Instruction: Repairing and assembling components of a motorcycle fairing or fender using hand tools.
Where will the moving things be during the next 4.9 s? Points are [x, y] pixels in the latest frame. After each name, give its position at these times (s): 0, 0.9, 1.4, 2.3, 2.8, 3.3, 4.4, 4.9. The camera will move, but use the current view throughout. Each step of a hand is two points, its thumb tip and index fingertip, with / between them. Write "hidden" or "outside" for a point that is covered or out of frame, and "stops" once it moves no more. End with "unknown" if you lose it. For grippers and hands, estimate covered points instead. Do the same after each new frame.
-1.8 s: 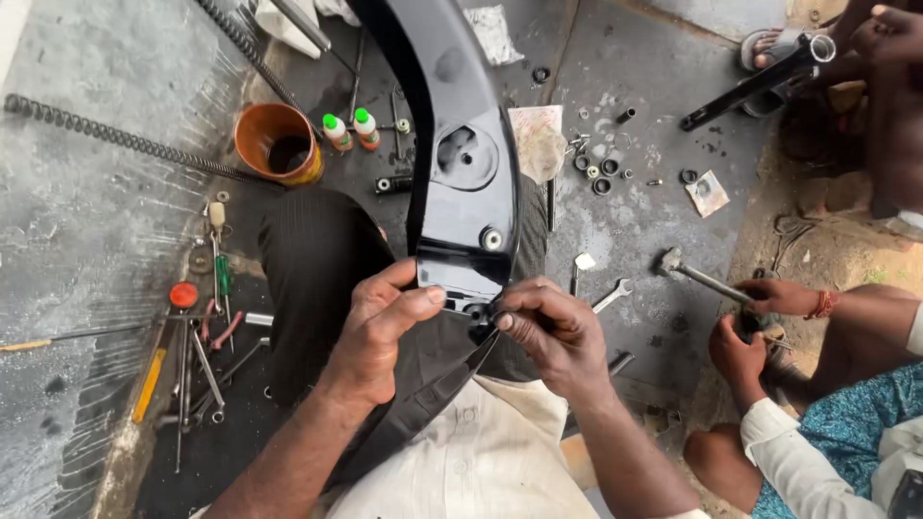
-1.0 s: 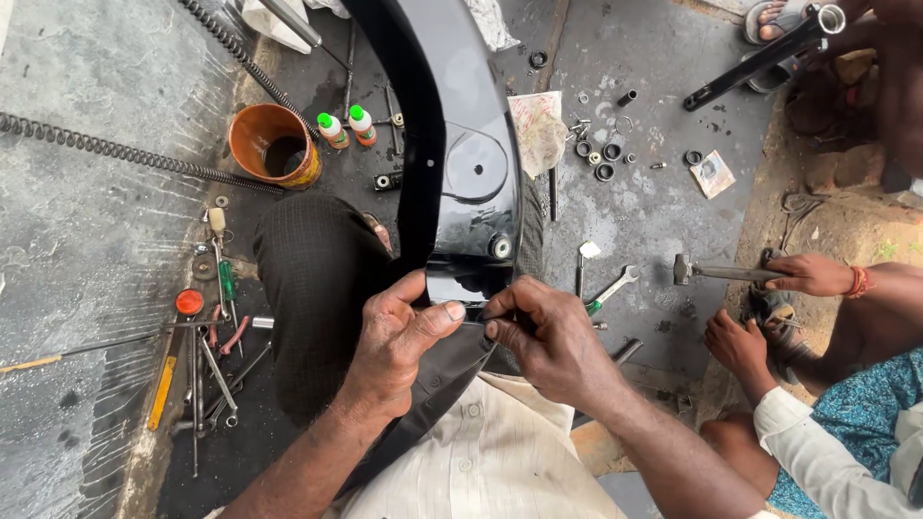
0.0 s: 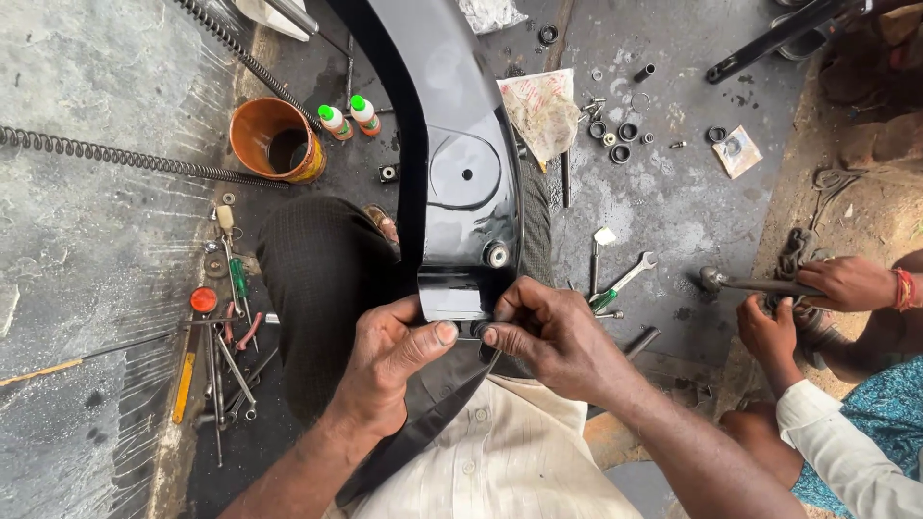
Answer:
black motorcycle fender: [461, 252] [463, 240] [443, 214] [427, 256] [374, 231] [382, 235] hidden [398, 252]
rubber bushing with metal collar: [479, 330] [478, 338] [429, 368] hidden hidden hidden hidden hidden
left hand: [445, 335]/[465, 317] [451, 305]/[468, 305] [377, 327]/[352, 330] [378, 227]/[387, 203] [431, 339]/[479, 242] [306, 360]/[298, 340] unknown
right hand: [486, 336]/[506, 331] [569, 275]/[565, 270] [594, 246]/[536, 232] [560, 423]/[519, 320] [496, 421]/[478, 320] [760, 37]/outside [420, 256]/[428, 254] [571, 46]/[579, 34]

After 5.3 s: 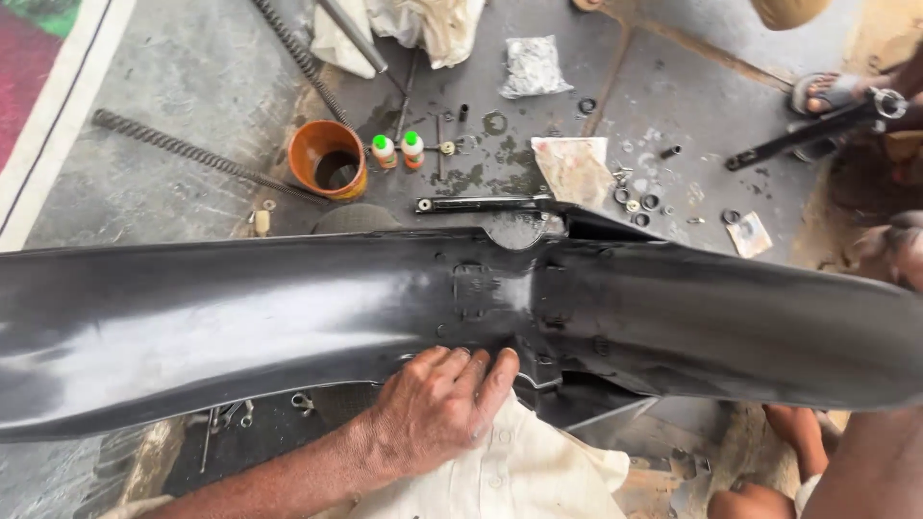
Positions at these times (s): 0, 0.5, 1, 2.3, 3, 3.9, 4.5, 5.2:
black motorcycle fender: [483, 303] [464, 333] [474, 341] [485, 369] [439, 359] [527, 221] [506, 268] [510, 278]
black rubber grommet: hidden [757, 358] [679, 323] [505, 344] [615, 275] [714, 396] [699, 372] [610, 316]
left hand: [485, 382]/[502, 352] [468, 366]/[480, 355] [474, 358]/[494, 364] [502, 411]/[521, 422] [512, 363]/[546, 310] [482, 204]/[476, 191] [488, 253]/[490, 253] [500, 273]/[506, 258]

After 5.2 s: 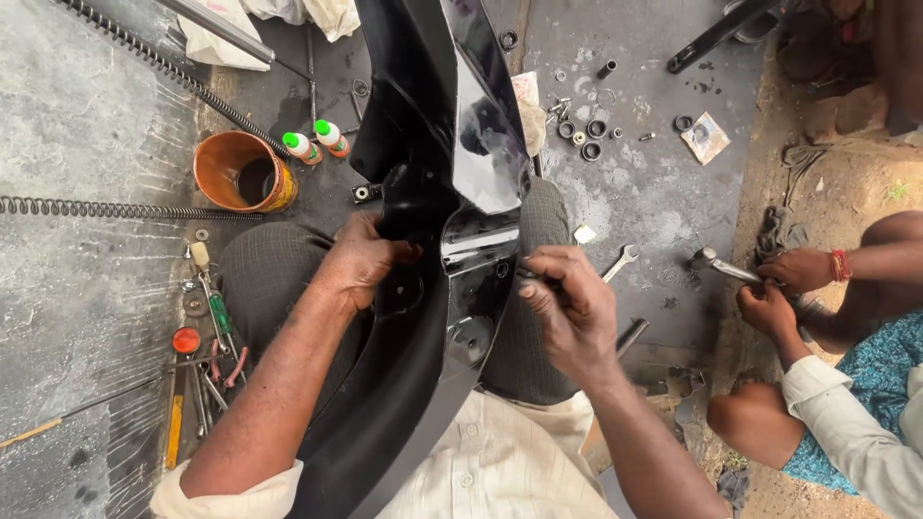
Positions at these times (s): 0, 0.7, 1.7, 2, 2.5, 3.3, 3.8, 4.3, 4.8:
black motorcycle fender: [433, 252] [438, 251] [452, 256] [453, 251] [451, 252] [451, 250] [461, 253] stops
black rubber grommet: [526, 274] [510, 268] [501, 273] [499, 269] [502, 267] [506, 266] [504, 283] [509, 281] [512, 275]
left hand: [420, 250]/[424, 232] [414, 251]/[422, 236] [416, 252]/[417, 241] [416, 252]/[415, 242] [412, 254]/[412, 248] [411, 252]/[415, 244] [421, 258]/[423, 255] stops
right hand: [518, 285]/[526, 266] [533, 285]/[513, 270] [519, 295]/[500, 273] [510, 291]/[503, 272] [511, 282]/[514, 260] [504, 272]/[518, 272] [535, 294]/[507, 269] [536, 291]/[510, 277] [506, 279]/[520, 281]

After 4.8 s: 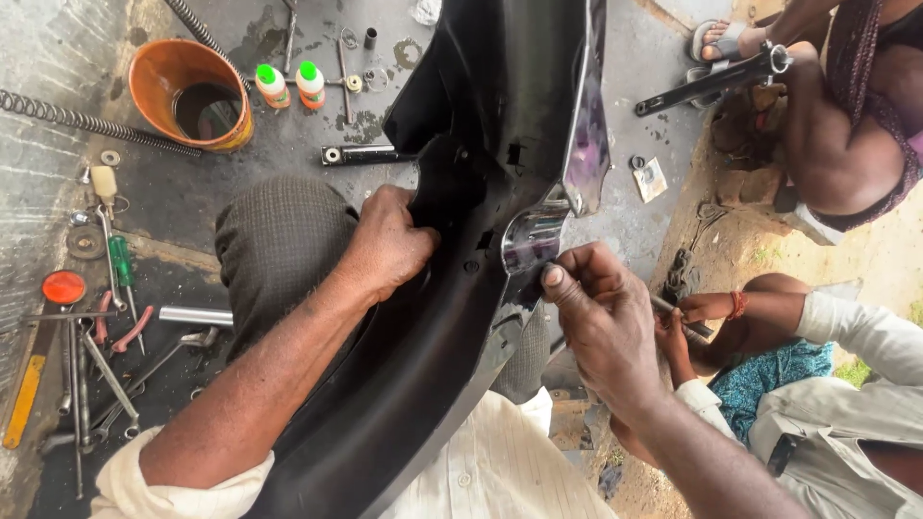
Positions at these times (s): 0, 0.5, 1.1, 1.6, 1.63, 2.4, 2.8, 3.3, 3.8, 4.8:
black motorcycle fender: [479, 238] [489, 247] [489, 249] [487, 249] [488, 249] [488, 244] [490, 247] [489, 249] [482, 248] [449, 262]
black rubber grommet: [548, 272] [565, 284] [555, 289] [550, 289] [550, 290] [558, 287] [559, 296] [556, 290] [539, 285] [528, 322]
left hand: [430, 240]/[434, 235] [443, 244]/[445, 239] [442, 246]/[444, 232] [435, 247]/[441, 237] [435, 247]/[441, 237] [430, 244]/[436, 230] [428, 243]/[435, 236] [430, 246]/[439, 234] [429, 248]/[437, 236] [381, 253]/[359, 247]
right hand: [545, 276]/[552, 280] [586, 299]/[573, 275] [586, 317]/[557, 289] [575, 314]/[551, 297] [576, 311]/[550, 298] [562, 294]/[570, 288] [564, 301]/[572, 301] [585, 296]/[570, 286] [586, 304]/[563, 291] [532, 334]/[543, 321]

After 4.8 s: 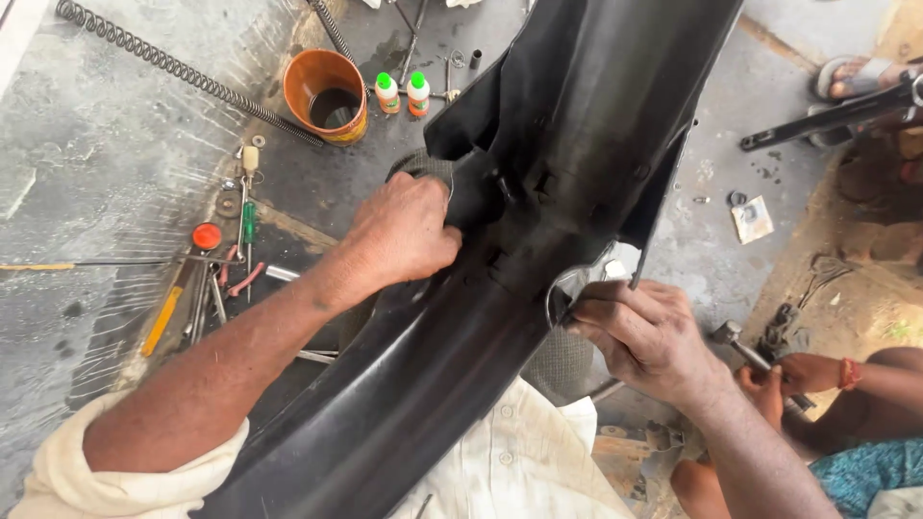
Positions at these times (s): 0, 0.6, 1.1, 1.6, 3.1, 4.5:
black motorcycle fender: [502, 252] [523, 243] [527, 244] [525, 250] [521, 250] [542, 245]
black rubber grommet: [565, 316] [571, 310] [575, 315] [570, 323] [574, 329] [576, 342]
left hand: [443, 234]/[425, 227] [545, 323]/[569, 310] [544, 357]/[549, 336] [540, 366]/[560, 338] [534, 390]/[569, 307] [540, 387]/[569, 309]
right hand: [568, 329]/[580, 317] [573, 320]/[590, 305] [578, 319]/[590, 308] [574, 327]/[580, 310] [567, 340]/[583, 328] [572, 369]/[590, 341]

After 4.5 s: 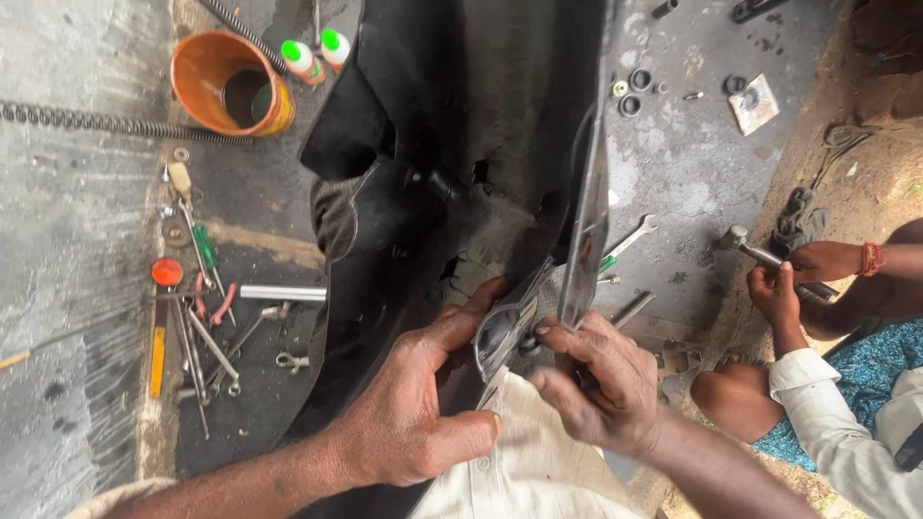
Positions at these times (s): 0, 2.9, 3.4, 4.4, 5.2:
black motorcycle fender: [461, 252] [430, 173] [428, 232] [421, 260] [432, 259]
small yellow-green sachet: [613, 198] [650, 186] [542, 330] [503, 315] [535, 309]
left hand: [479, 424]/[510, 314] [498, 420]/[503, 401] [488, 370]/[493, 363] [480, 365]/[501, 314] [479, 371]/[483, 277]
right hand: [530, 374]/[545, 340] [639, 191]/[645, 186] [542, 341]/[553, 327] [511, 319]/[506, 304] [522, 328]/[525, 310]

